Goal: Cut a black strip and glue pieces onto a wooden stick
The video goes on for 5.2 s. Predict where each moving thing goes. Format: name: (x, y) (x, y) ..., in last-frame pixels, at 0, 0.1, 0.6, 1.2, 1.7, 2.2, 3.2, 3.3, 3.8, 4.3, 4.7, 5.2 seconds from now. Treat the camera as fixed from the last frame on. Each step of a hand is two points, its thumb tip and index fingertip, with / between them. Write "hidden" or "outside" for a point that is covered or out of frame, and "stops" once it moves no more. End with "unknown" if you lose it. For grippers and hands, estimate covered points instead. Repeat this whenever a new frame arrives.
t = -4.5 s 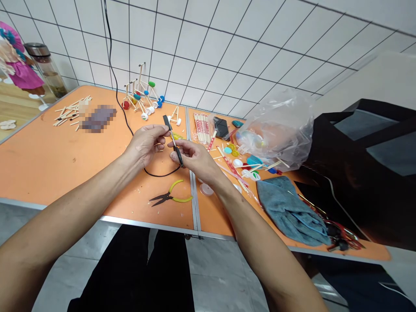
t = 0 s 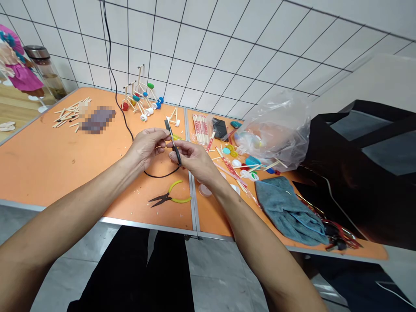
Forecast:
black strip: (167, 126) (167, 126) (167, 126) (168, 127) (169, 128) (164, 126) (169, 134) (171, 135) (176, 145) (185, 140) (189, 138) (185, 140)
black-handled scissors: (175, 146) (175, 146) (175, 146) (175, 145) (176, 144) (218, 134) (222, 156) (222, 159) (235, 163) stops
short wooden stick: hidden hidden hidden hidden hidden (157, 153) (157, 153) (157, 153) (157, 153) (157, 153) (156, 151) (172, 140)
left hand: (170, 132)/(165, 135) (170, 132)/(165, 135) (171, 133)/(164, 135) (172, 134)/(166, 136) (172, 134)/(167, 136) (167, 132)/(161, 133) (170, 140)/(164, 140) (171, 141)/(165, 141) (176, 149)/(169, 150) (165, 136)/(158, 138) (156, 155)/(152, 154) (171, 142)/(167, 140)
right hand: (163, 153)/(163, 147) (162, 152)/(163, 147) (162, 153)/(163, 149) (162, 152)/(164, 149) (162, 150)/(163, 147) (204, 140)/(207, 133) (224, 161)/(224, 156) (225, 161)/(225, 156) (184, 144)/(172, 141) (187, 141)/(182, 144) (190, 140)/(186, 141) (184, 143)/(184, 143)

